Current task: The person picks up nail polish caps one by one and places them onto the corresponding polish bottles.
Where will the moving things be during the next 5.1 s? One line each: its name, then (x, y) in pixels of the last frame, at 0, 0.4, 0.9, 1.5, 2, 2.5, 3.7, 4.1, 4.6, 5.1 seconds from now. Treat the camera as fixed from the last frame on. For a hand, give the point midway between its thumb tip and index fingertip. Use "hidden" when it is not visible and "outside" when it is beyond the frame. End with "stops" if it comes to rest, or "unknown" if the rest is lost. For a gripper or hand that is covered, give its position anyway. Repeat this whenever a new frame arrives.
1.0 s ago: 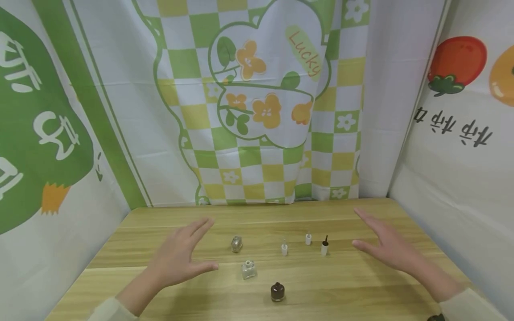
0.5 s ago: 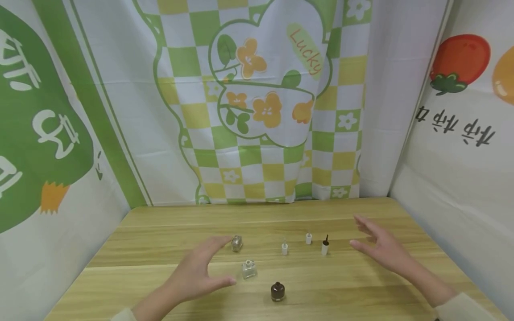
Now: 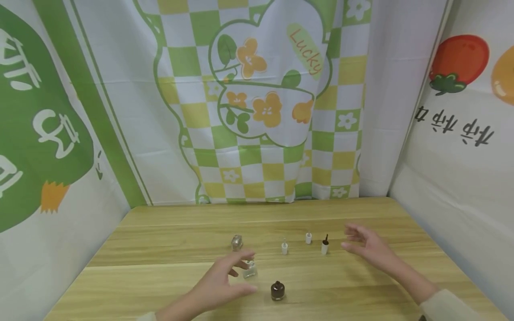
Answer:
dark red nail polish bottle: (277, 291) (277, 291) (277, 291) (278, 290) (277, 290) (278, 290) (278, 288) (277, 284) (277, 278) (275, 274)
white cap with dark red brush: (324, 247) (324, 247) (324, 247) (324, 247) (325, 247) (325, 248) (328, 244) (329, 240) (332, 237) (334, 239)
left hand: (250, 266) (261, 275) (268, 281) (272, 289) (272, 289) (273, 289) (273, 288) (273, 285) (272, 278) (270, 274)
right hand: (335, 231) (329, 237) (323, 240) (318, 243) (315, 245) (315, 245) (318, 243) (319, 239) stops

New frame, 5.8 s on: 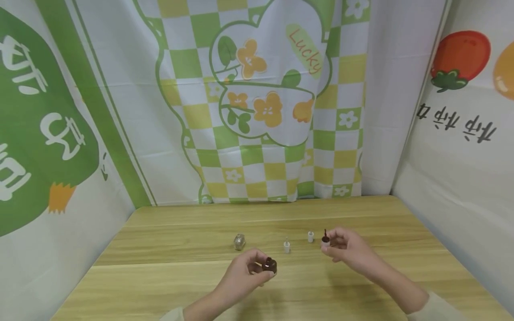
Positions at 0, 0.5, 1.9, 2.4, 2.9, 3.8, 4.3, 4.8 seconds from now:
dark red nail polish bottle: (269, 266) (267, 266) (270, 268) (271, 270) (271, 272) (274, 275) stops
white cap with dark red brush: (325, 244) (317, 250) (305, 259) (303, 261) (303, 261) (300, 263) (295, 262) (291, 264)
left hand: (265, 267) (264, 266) (267, 267) (268, 269) (269, 271) (272, 273) stops
right hand: (313, 242) (305, 250) (291, 260) (289, 263) (290, 263) (287, 266) (283, 264) (279, 265)

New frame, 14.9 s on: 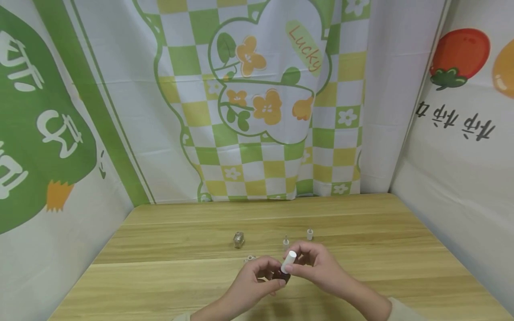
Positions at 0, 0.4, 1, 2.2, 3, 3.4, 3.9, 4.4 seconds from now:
dark red nail polish bottle: (282, 276) (282, 275) (280, 275) (292, 269) (315, 257) (327, 250) (340, 246) (350, 240)
white cap with dark red brush: (288, 261) (288, 261) (287, 259) (299, 254) (322, 242) (332, 236) (345, 232) (354, 228)
left hand: (279, 273) (279, 273) (278, 272) (288, 268) (310, 254) (321, 248) (334, 244) (343, 239)
right hand: (279, 262) (279, 262) (277, 258) (289, 255) (309, 243) (321, 236) (334, 231) (342, 227)

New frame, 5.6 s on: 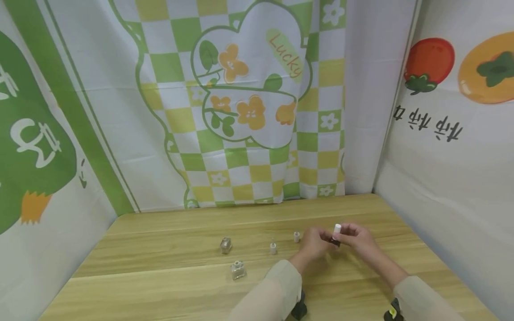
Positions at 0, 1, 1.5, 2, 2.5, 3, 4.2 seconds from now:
left hand: (327, 242) (325, 246) (324, 246) (323, 246) (322, 244) (320, 239) (291, 236)

